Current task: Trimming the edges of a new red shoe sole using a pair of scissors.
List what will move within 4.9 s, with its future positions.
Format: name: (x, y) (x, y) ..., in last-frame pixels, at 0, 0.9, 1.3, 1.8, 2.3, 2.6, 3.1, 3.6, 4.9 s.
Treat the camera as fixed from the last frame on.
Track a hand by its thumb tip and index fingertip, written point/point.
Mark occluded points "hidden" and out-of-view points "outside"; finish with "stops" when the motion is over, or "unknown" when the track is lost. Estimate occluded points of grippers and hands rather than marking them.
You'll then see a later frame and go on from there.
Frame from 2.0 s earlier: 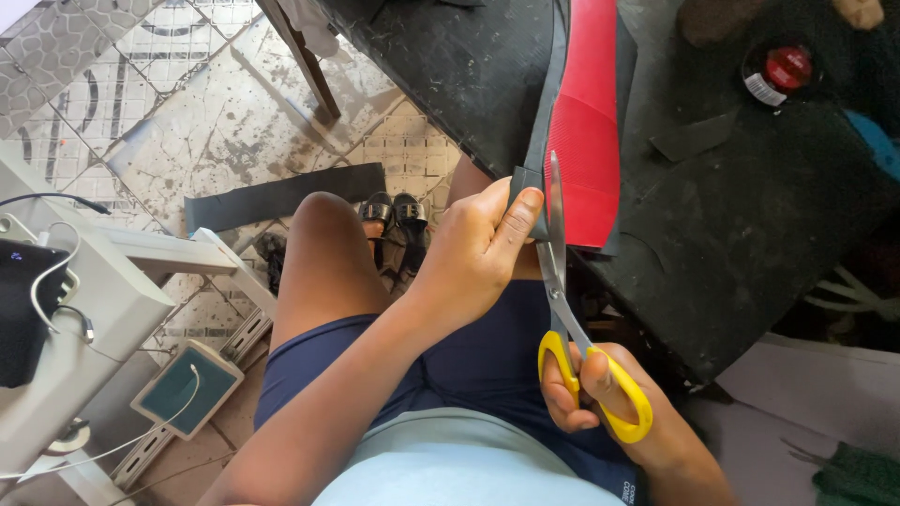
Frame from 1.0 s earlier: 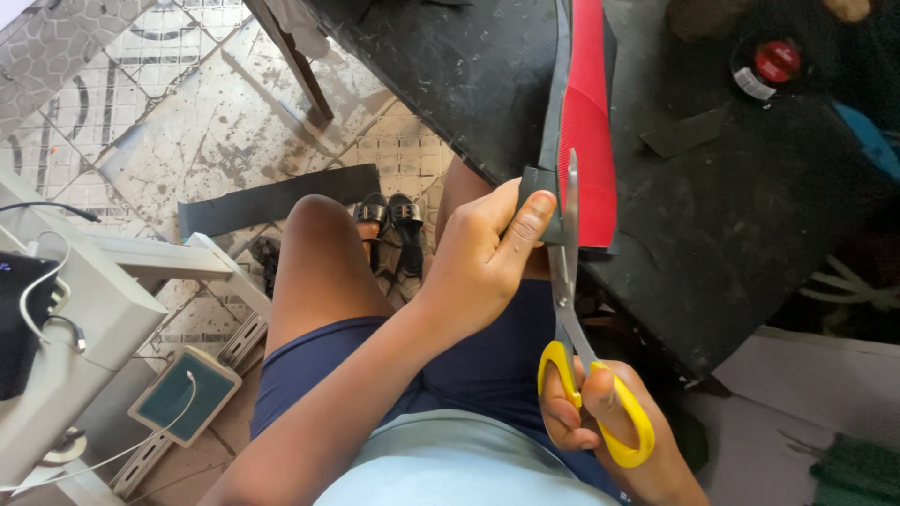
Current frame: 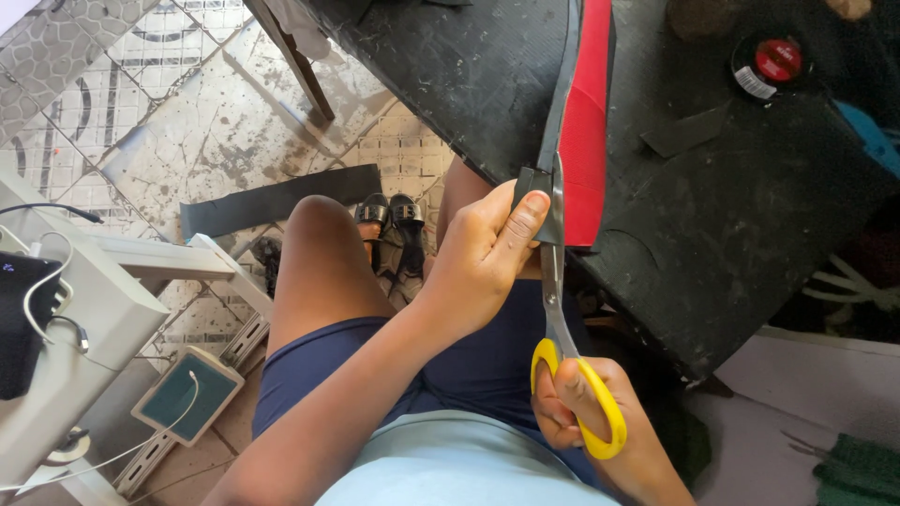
red shoe sole with black backing: (585, 119) (578, 124) (581, 132) (580, 137) (580, 137) (580, 136) (580, 134) (579, 133) (584, 143)
left hand: (541, 197)/(534, 233) (532, 183)/(517, 212) (537, 193)/(523, 220) (535, 202)/(521, 228) (531, 200)/(520, 225) (530, 198)/(519, 223) (528, 197)/(524, 219) (528, 196)/(517, 227) (539, 211)/(526, 240)
right hand: (572, 362)/(561, 413) (611, 401)/(527, 412) (605, 382)/(552, 400) (614, 382)/(558, 400) (606, 361)/(560, 402) (599, 355)/(563, 406) (581, 347)/(564, 405) (571, 352)/(559, 407) (565, 355)/(559, 400)

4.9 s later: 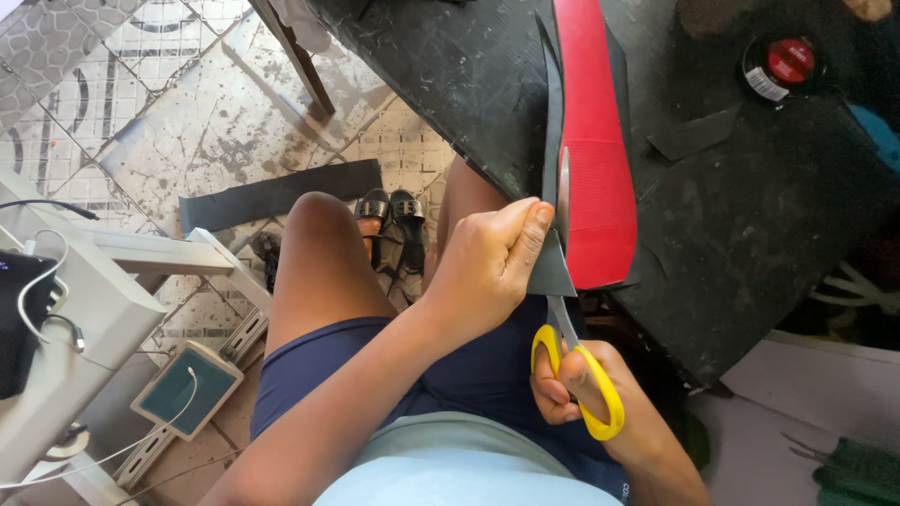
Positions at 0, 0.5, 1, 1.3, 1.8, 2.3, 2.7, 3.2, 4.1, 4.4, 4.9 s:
yellow-handled scissors: (555, 304) (553, 304) (563, 286) (566, 287) (567, 291) (572, 286) (572, 287) (571, 285) (566, 279) (558, 281) (569, 279)
red shoe sole with black backing: (593, 141) (596, 138) (611, 138) (610, 151) (606, 151) (609, 149) (609, 149) (608, 144) (609, 143) (595, 147) (610, 179)
left hand: (547, 209)/(532, 239) (547, 209)/(535, 237) (564, 200)/(549, 214) (566, 219)/(550, 235) (565, 210)/(543, 233) (572, 212)/(549, 221) (570, 209)/(550, 223) (567, 206)/(548, 222) (560, 176)/(540, 199) (550, 161)/(534, 176) (568, 205)/(551, 217)
right hand: (571, 355)/(563, 399) (572, 366)/(559, 399) (567, 360)/(557, 389) (608, 371)/(540, 384) (591, 371)/(546, 387) (597, 362)/(562, 395) (595, 350)/(567, 395) (584, 344)/(562, 382) (572, 335)/(573, 386) (569, 338)/(569, 387) (610, 366)/(559, 387)

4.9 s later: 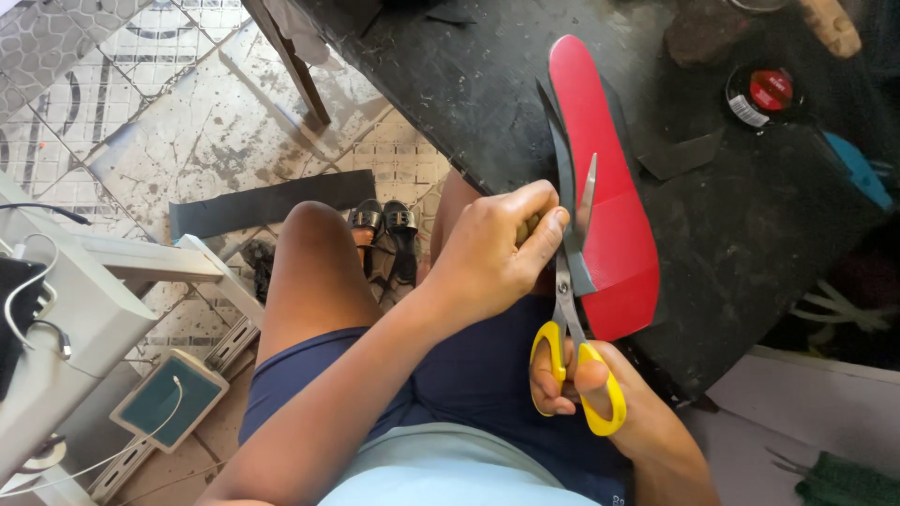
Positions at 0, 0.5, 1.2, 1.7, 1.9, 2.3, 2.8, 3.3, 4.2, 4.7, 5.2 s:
yellow-handled scissors: (564, 288) (562, 287) (557, 284) (554, 281) (551, 288) (565, 285) (570, 279) (573, 282) (579, 285) (594, 267) (593, 264)
red shoe sole with black backing: (605, 193) (606, 192) (606, 184) (602, 182) (599, 191) (611, 204) (613, 196) (618, 192) (629, 186) (636, 175) (619, 180)
left hand: (564, 217)/(547, 228) (563, 212)/(545, 226) (560, 210)/(547, 226) (554, 173)/(532, 195) (551, 185)/(527, 206) (562, 209)/(540, 229) (565, 203)/(558, 217) (573, 208)/(573, 210) (584, 198)/(600, 193) (585, 203)/(586, 216) (559, 51)/(547, 78)
right hand: (605, 373)/(553, 394) (591, 341)/(556, 387) (571, 338)/(562, 391) (559, 333)/(555, 380) (548, 360)/(549, 389) (584, 358)/(558, 389) (567, 343)/(568, 381) (565, 355)/(560, 380) (611, 354)/(562, 395) (615, 349)/(579, 385) (612, 331)/(585, 361)

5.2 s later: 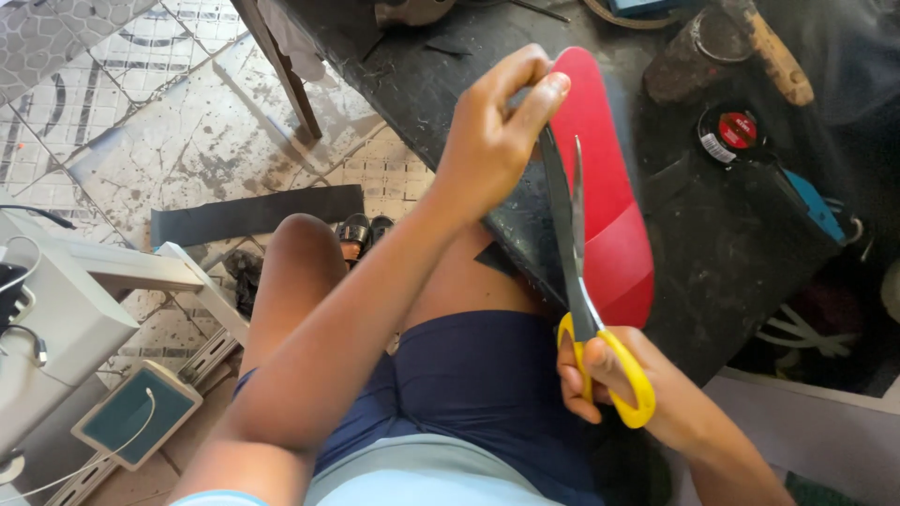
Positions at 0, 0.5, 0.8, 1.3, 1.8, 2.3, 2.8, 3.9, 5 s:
yellow-handled scissors: (579, 278) (593, 269) (581, 273) (580, 276) (579, 274) (568, 294) (595, 323) (694, 250) (715, 298)
red shoe sole with black backing: (607, 200) (619, 197) (611, 207) (608, 207) (609, 207) (597, 216) (603, 187) (555, 206) (499, 253)
long thin black offcut strip: hidden hidden hidden hidden hidden (550, 262) (546, 206) (560, 272) (615, 263)
left hand: (559, 79)/(546, 102) (581, 74)/(570, 103) (570, 86)/(551, 123) (563, 86)/(552, 123) (565, 86)/(551, 124) (567, 83)/(564, 118) (546, 68)/(548, 92) (470, 272)/(476, 222) (476, 293)/(501, 238)
right hand: (597, 341)/(568, 372) (629, 324)/(604, 385) (614, 323)/(593, 379) (601, 328)/(591, 378) (591, 333)/(595, 376) (561, 388)/(585, 397) (623, 439)/(586, 411) (613, 261)/(579, 265) (585, 305)/(588, 306)

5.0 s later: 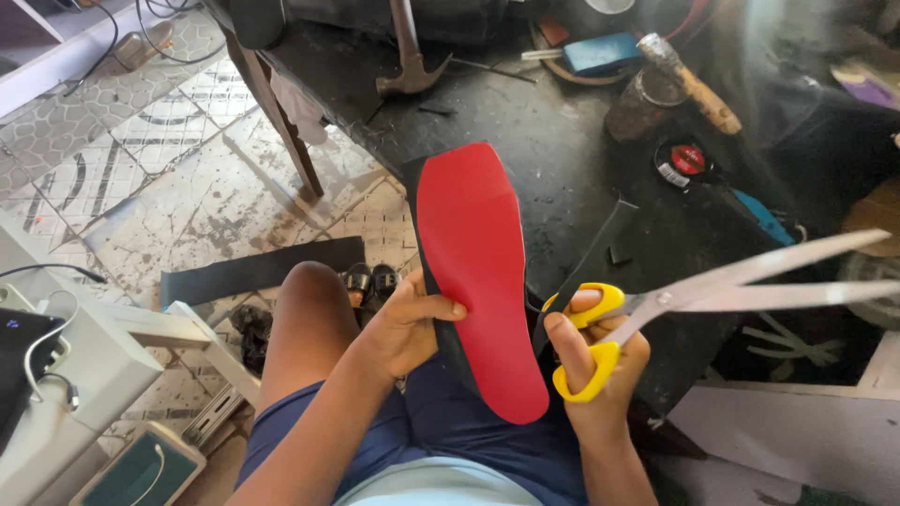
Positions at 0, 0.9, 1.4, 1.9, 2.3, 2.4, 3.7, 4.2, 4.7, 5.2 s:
yellow-handled scissors: (661, 299) (710, 252) (545, 347) (535, 377) (535, 355) (534, 354) hidden hidden hidden (534, 362)
red shoe sole with black backing: (478, 277) (439, 265) (444, 269) (453, 266) (467, 274) (466, 272) (472, 292) stops
long thin black offcut strip: (577, 278) (571, 253) stops
left hand: (461, 311)/(479, 265) (429, 277)/(433, 241) (433, 271)/(417, 207) (446, 276)/(416, 208) (458, 283)/(427, 221) (457, 284)/(425, 221) (472, 303)/(425, 254) (474, 299)/(429, 256) (479, 300)/(437, 255) (479, 299)/(437, 254)
right hand: (556, 317)/(560, 318) (610, 278)/(613, 266) (592, 424)/(502, 417) (592, 449)/(537, 466) (590, 435)/(517, 416) (589, 437)/(515, 414) unknown

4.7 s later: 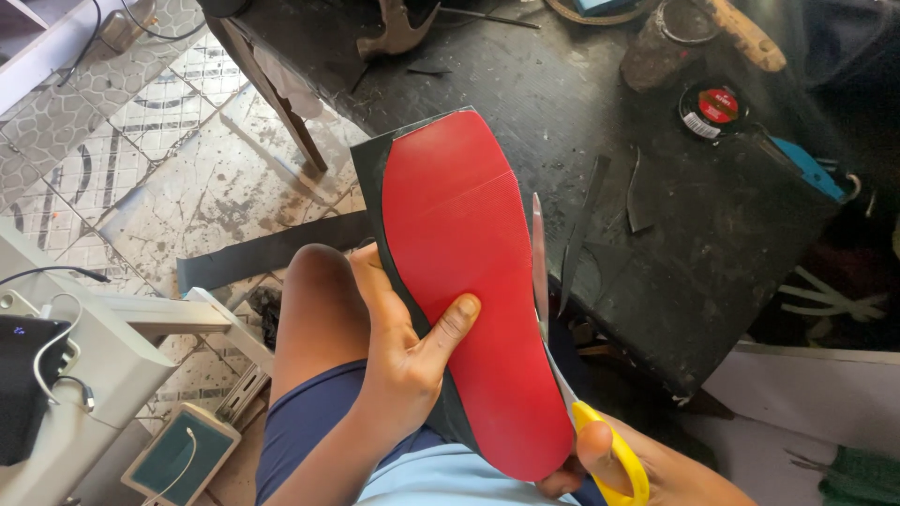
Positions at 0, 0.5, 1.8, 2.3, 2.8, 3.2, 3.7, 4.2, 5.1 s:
yellow-handled scissors: hidden (545, 349) (542, 344) (539, 341) (534, 336) (527, 326) (529, 323) (532, 322) (574, 314)
red shoe sole with black backing: (472, 291) (471, 287) (469, 287) (467, 288) (464, 288) (457, 279) (461, 286) (463, 284) (456, 299)
left hand: (470, 297)/(419, 249) (471, 294)/(421, 246) (472, 296)/(420, 249) (470, 296)/(419, 249) (465, 293)/(418, 247) (458, 288)/(409, 239) (463, 294)/(418, 241) (466, 293)/(416, 243) (449, 295)/(423, 236)

